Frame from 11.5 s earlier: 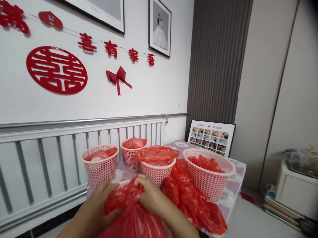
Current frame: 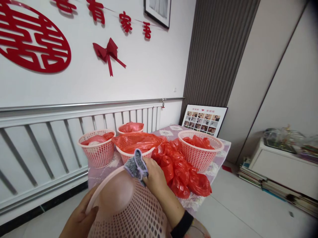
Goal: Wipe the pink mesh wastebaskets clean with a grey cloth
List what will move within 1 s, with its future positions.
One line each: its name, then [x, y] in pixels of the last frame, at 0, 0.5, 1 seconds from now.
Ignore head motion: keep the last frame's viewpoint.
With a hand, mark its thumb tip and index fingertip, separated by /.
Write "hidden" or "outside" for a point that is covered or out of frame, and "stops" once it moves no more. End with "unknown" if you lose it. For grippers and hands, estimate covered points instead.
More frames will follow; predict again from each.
pink mesh wastebasket: [128, 206] [131, 211] [133, 216]
grey cloth: [137, 166] [163, 204] [134, 189]
right hand: [141, 171]/[140, 159] [161, 199]/[164, 187] [141, 191]/[131, 179]

